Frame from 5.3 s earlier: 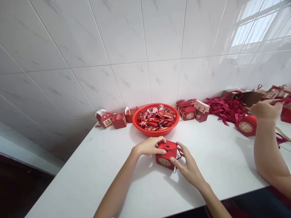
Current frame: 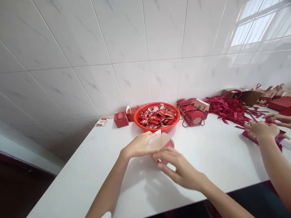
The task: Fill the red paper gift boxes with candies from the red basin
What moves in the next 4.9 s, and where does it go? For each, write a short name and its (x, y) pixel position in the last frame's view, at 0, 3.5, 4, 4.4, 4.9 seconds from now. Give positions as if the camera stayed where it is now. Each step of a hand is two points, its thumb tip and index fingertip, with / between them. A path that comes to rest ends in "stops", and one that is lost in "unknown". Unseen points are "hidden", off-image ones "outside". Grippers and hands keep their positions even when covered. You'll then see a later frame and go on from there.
red candy packets with yellow print: hidden hidden hidden (155, 115) (165, 111)
left hand: (160, 150)/(161, 137) (152, 120)/(154, 118) (152, 123)/(155, 118) (150, 111)/(148, 119) (150, 112)/(152, 113)
right hand: (159, 170)/(153, 169) (224, 133)/(216, 129) unknown

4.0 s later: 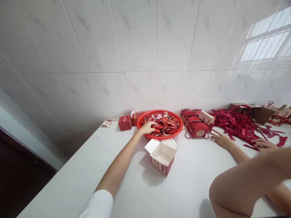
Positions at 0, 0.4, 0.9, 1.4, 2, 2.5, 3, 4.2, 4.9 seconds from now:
red candy packets with yellow print: hidden (157, 122) (167, 120) (177, 119) (175, 121) (174, 119) (177, 120) (169, 139) (163, 161)
left hand: (154, 130)/(158, 126) (153, 118)/(151, 126) (153, 119)/(155, 120) (155, 134)/(154, 130) (153, 129)/(158, 128) (168, 124)/(167, 114) (157, 137)/(158, 136) (153, 156)/(154, 148) (153, 164)/(154, 154)

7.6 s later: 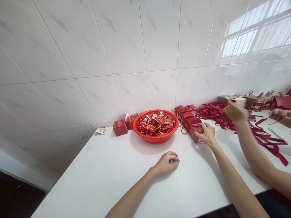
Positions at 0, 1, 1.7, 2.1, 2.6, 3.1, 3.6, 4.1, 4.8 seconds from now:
red gift box with cream label and cord handles: (120, 128) (120, 128) (115, 123) (159, 142) (169, 157) (170, 158) (169, 159) (159, 158) (160, 162)
left hand: (177, 164)/(181, 164) (141, 132)/(142, 135) (118, 125)/(104, 121) (143, 149)/(138, 119) (168, 162)/(165, 138) (177, 156)/(167, 131) (173, 156)/(166, 133) (152, 147)/(157, 145) (149, 156)/(159, 150)
right hand: (195, 131)/(196, 124) (167, 153)/(164, 155) (168, 151)/(165, 151) (174, 142)/(167, 137) (170, 147)/(167, 139) (169, 147)/(168, 139) (174, 147)/(170, 137) (174, 150)/(174, 146) (172, 155)/(166, 145)

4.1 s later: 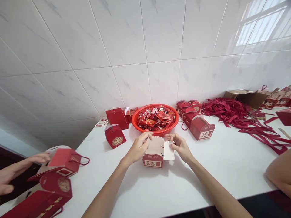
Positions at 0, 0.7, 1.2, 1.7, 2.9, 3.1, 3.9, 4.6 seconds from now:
handful of red and white wrapped candies: hidden hidden hidden hidden (161, 115) (160, 114) (168, 114) (168, 114)
left hand: (147, 142)/(153, 141) (144, 151)/(155, 145) (153, 127)/(156, 123) (161, 121)/(160, 119) (152, 111)/(150, 115) (156, 115)/(155, 114) (159, 132)/(160, 130) (154, 114)/(153, 113)
right hand: (170, 146)/(171, 142) (168, 151)/(162, 141) (175, 139)/(168, 138) (174, 135)/(171, 136) (158, 116)/(158, 115) (158, 116)/(159, 114) (168, 112)/(171, 111) (169, 110)/(171, 110)

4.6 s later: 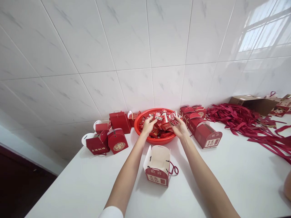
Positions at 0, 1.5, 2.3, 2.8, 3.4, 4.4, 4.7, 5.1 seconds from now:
handful of red and white wrapped candies: (172, 119) (163, 136) (155, 168) (155, 168) hidden hidden hidden hidden
left hand: (158, 119)/(157, 118) (150, 119)/(151, 121) (150, 168)/(152, 157) (151, 177)/(152, 152) (160, 167)/(163, 157) (155, 168)/(157, 162) (156, 161)/(157, 160) (149, 167)/(157, 159)
right hand: (173, 115)/(175, 116) (158, 130)/(159, 131) (151, 144)/(161, 149) (157, 141)/(157, 143) (160, 168)/(158, 161) (163, 157)/(169, 163) (163, 160)/(169, 159) (159, 164)/(160, 163)

